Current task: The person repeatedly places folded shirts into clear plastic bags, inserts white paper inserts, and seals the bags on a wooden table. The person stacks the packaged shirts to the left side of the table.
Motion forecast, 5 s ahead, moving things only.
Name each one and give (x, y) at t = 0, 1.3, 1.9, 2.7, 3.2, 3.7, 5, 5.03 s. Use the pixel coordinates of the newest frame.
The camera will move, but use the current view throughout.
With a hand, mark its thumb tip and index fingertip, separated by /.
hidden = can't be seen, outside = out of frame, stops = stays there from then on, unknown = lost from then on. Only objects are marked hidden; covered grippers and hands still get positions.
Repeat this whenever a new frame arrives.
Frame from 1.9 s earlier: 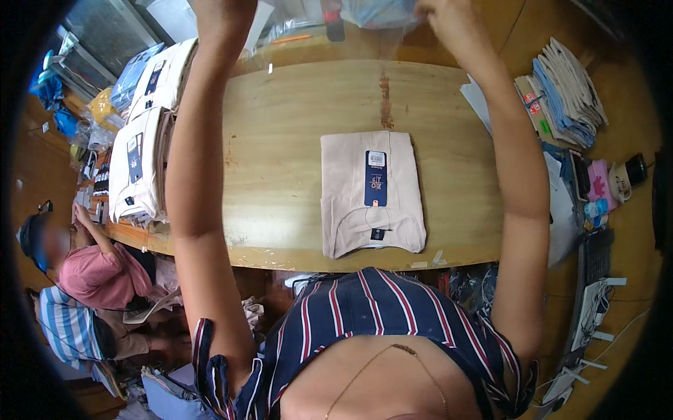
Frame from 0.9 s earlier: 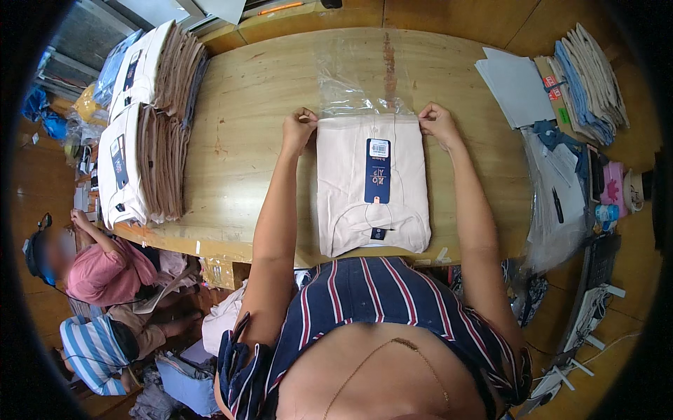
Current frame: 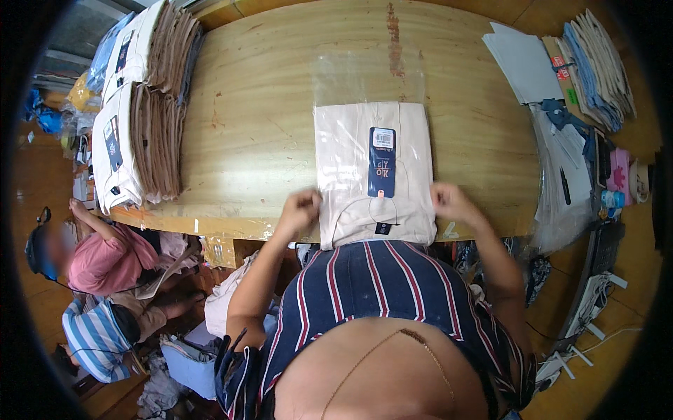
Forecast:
folded cream shirt with navy tag: (374, 173) (364, 182) (378, 190) (413, 129) (411, 133) (419, 142) (402, 145) (402, 145)
clear plastic bag: (372, 131) (364, 170) (373, 172) (402, 117) (401, 125) (404, 136) stops
left hand: (316, 208)/(316, 211) (379, 172)/(386, 143) (426, 144)/(425, 128) (346, 170)/(360, 174) (429, 198)/(447, 181) (422, 210)/(445, 191) (408, 198)/(428, 180) (408, 198)/(428, 180)
right hand: (431, 207)/(437, 205) (426, 185)/(406, 179) (471, 188)/(468, 174) (459, 169)/(446, 161) (446, 211)/(448, 201) (444, 235)/(447, 227) (408, 227)/(419, 211) (406, 225)/(415, 210)

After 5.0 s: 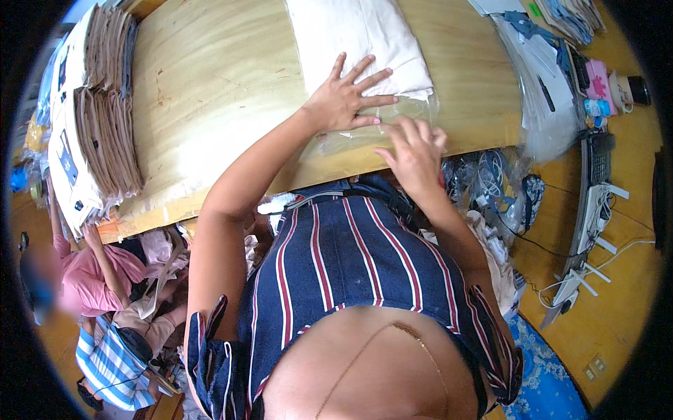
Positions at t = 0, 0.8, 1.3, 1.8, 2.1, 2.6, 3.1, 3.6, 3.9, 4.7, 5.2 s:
folded cream shirt with navy tag: (355, 47) hidden hidden (362, 51) (364, 56) (363, 53) (361, 48) (347, 40) (345, 42) (346, 36) (363, 11)
clear plastic bag: (357, 58) (362, 62) (363, 62) (365, 62) (365, 65) (364, 63) (364, 59) (347, 40) (345, 42) (346, 36) (363, 11)
right hand: (384, 150)/(390, 131) (342, 167)/(342, 157) (424, 168)/(431, 151) (431, 153)/(430, 147) (423, 145)/(418, 137) (444, 146)/(445, 144) (459, 98)/(457, 95) (420, 31)/(421, 33) (408, 30)/(412, 31) (401, 61)/(399, 35) (453, 19)/(462, 7)

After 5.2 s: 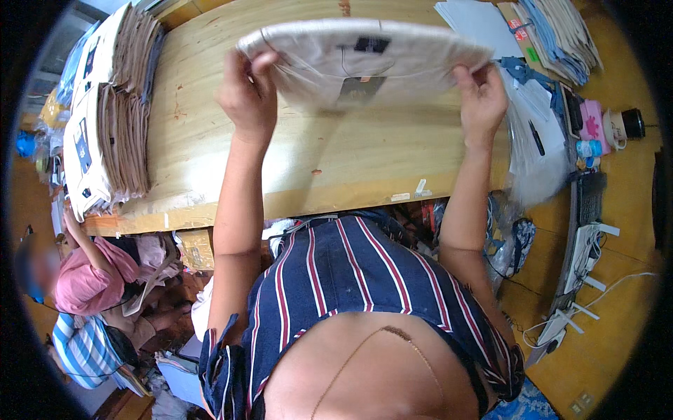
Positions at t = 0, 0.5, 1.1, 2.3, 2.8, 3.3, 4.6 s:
folded cream shirt with navy tag: (365, 61) (357, 133) (352, 118) (325, 129) (209, 27) stops
clear plastic bag: (365, 61) (357, 133) (352, 118) (325, 129) (209, 27) stops
stack of folded cream shirts: (106, 147) (106, 147) (106, 147) (106, 147) (121, 155) (121, 155) (156, 134)
folded cream shirt with navy tag: (84, 150) (84, 150) (84, 150) (84, 150) (103, 158) (109, 153) (144, 131)
left hand: (273, 52)/(263, 50) (359, 100)/(348, 77) (356, 114)/(349, 91) (160, 189)/(146, 182) (93, 223)/(102, 213) (107, 212)/(118, 206) (130, 193)/(129, 198)
right hand: (447, 70)/(457, 58) (368, 83)/(378, 63) (364, 98)/(369, 79) (323, 68)/(322, 61) (165, 121)/(170, 117) (146, 152)/(148, 151) (146, 56)/(149, 51)

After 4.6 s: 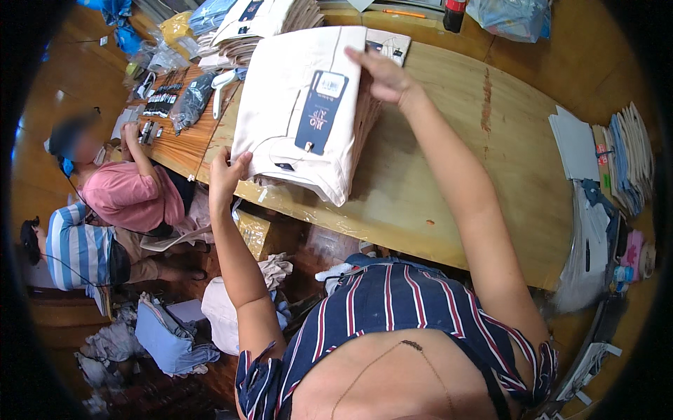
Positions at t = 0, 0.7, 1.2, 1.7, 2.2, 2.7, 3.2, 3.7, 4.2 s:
stack of folded cream shirts: (310, 118) (326, 124) stops
folded cream shirt with navy tag: (298, 108) (314, 95) (437, 170) (448, 170) stops
clear plastic bag: hidden hidden hidden hidden (593, 247) (531, 209) (528, 203) stops
white paper sheet: hidden hidden (582, 244) (582, 244) (596, 234) (530, 185) (535, 186) stops
left hand: (250, 151)/(243, 154) (237, 122)/(225, 107) (396, 202)/(393, 191) (462, 204)/(469, 186) (497, 209)/(494, 181) (507, 164)/(519, 144) (525, 239)/(538, 225) (524, 242)/(538, 226) (538, 235)/(547, 225)
right hand: (349, 49)/(341, 44) (361, 128)/(350, 101) (504, 206)/(501, 197) (574, 251)/(574, 251) (607, 237)/(606, 234) (530, 263)/(530, 248) (582, 257)/(583, 249) (629, 254)/(631, 246) (537, 257)/(540, 249)

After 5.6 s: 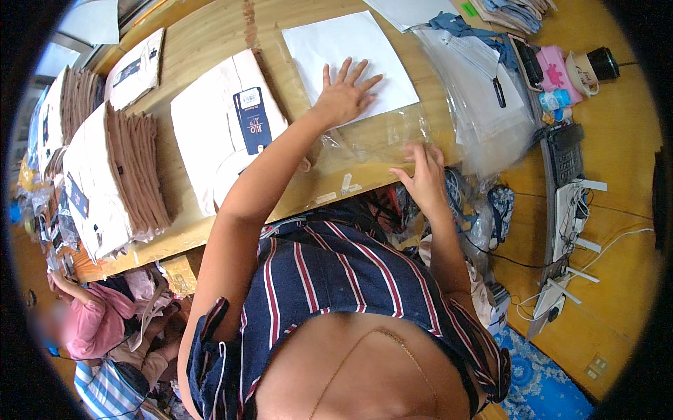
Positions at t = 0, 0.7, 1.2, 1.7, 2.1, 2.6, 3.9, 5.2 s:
clear plastic bag: (360, 94) (363, 96) (364, 103) (380, 129) (383, 140) (397, 161) (262, 123) (194, 25)
white paper sheet: (350, 68) (354, 68) (357, 68) (376, 111) (375, 116) (391, 143) outside outside
right hand: (395, 167)/(401, 151) (368, 179)/(374, 169) (379, 192)/(381, 190) (415, 200)/(414, 190) (421, 198)/(422, 185) (440, 199)/(440, 192) (342, 81)/(331, 72) (253, 28)/(252, 26)

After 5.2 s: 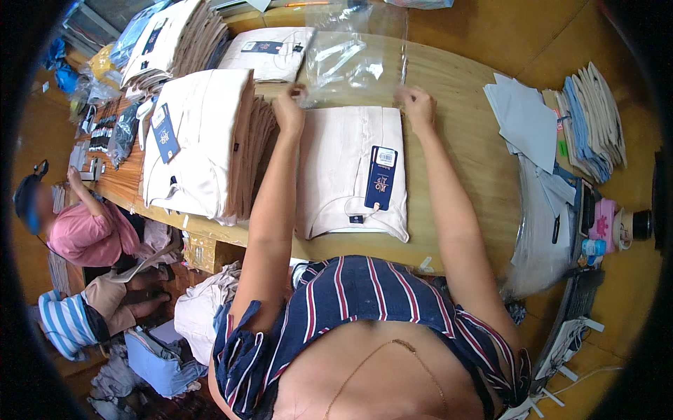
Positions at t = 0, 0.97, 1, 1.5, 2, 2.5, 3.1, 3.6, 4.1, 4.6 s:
folded cream shirt with navy tag: (351, 171) (351, 171) (351, 171) (377, 198) (377, 187) (373, 204) (461, 147) (435, 168) stops
clear plastic bag: (355, 52) (383, 113) (384, 118) (375, 190) (382, 188) (392, 199) (452, 144) (427, 171) (427, 163) (429, 163)
left hand: (301, 92)/(300, 88) (325, 167)/(325, 165) (324, 172)/(325, 171) (312, 245)/(310, 249) (404, 264)/(421, 260) (417, 161)/(409, 137) (389, 136)/(395, 134) (370, 197)/(369, 195) (378, 164)/(370, 171) (386, 149)/(376, 146)
right hand: (404, 90)/(402, 86) (431, 169)/(434, 166) (432, 175)/(434, 172) (419, 259)/(422, 258) (459, 249)/(462, 234) (419, 235)/(420, 227) (489, 186)/(489, 177) (456, 231)/(458, 224) (467, 196)/(465, 202) (468, 181)/(465, 190)

